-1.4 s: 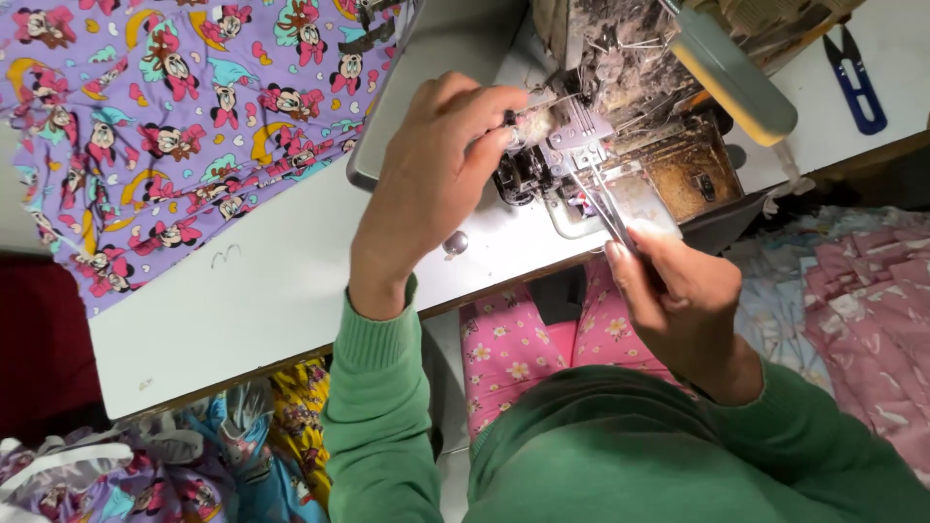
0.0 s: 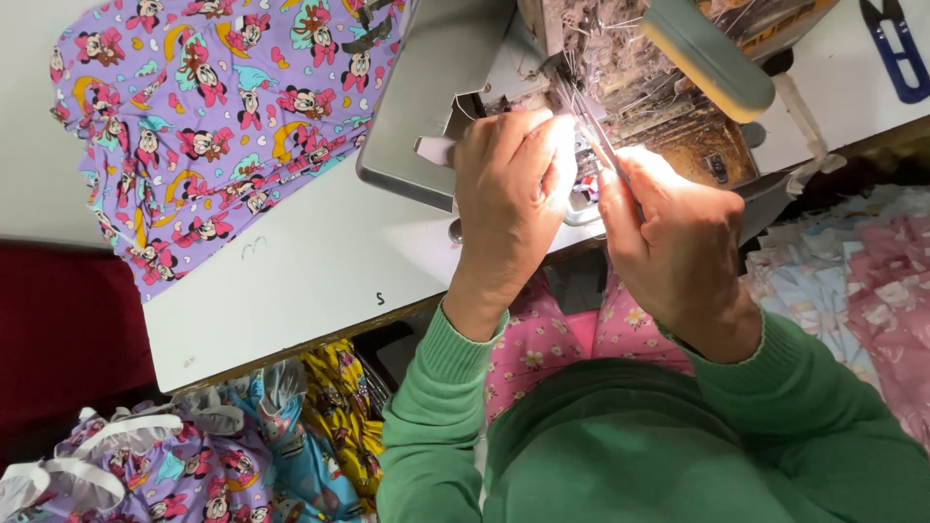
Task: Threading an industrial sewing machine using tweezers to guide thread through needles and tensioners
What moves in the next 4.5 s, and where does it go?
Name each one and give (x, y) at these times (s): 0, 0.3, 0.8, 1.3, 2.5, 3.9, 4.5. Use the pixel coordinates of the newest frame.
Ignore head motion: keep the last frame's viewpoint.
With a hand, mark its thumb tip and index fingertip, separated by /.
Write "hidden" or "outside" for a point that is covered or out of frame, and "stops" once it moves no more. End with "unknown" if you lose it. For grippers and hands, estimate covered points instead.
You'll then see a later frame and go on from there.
metal tweezers: (606, 145) (593, 137) (584, 147) (610, 157) (574, 156) (586, 155) (640, 208)
white sewing thread: hidden hidden hidden hidden hidden (553, 95) (568, 78)
left hand: (556, 135)/(568, 123) (546, 147)/(563, 123) (522, 130)/(538, 121) (551, 100)/(556, 67) (511, 115)/(536, 88) (541, 105)/(537, 121) (533, 92)/(539, 99)
right hand: (618, 172)/(614, 187) (611, 168)/(621, 199) (589, 162)/(603, 183) (620, 183)/(622, 197) (585, 179)/(589, 182) (592, 168)/(591, 156) (654, 235)/(656, 229)

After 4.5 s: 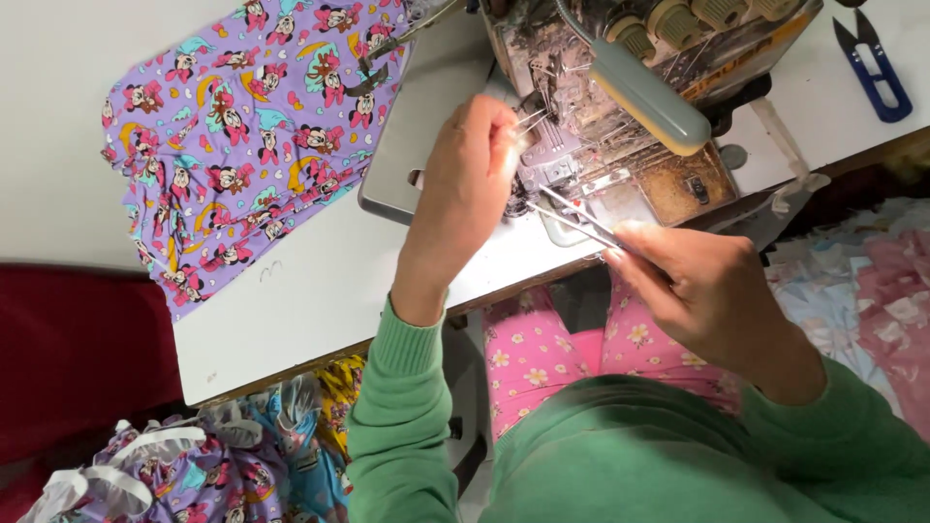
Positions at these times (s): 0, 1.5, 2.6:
metal tweezers: (600, 232) (706, 284) (809, 48)
white sewing thread: (530, 119) (547, 101) (463, 130)
left hand: (500, 133)/(506, 139) (510, 106)/(531, 96) (424, 123)/(443, 136)
right hand: (614, 258)/(616, 252) (721, 298)/(694, 278) (789, 76)/(783, 88)

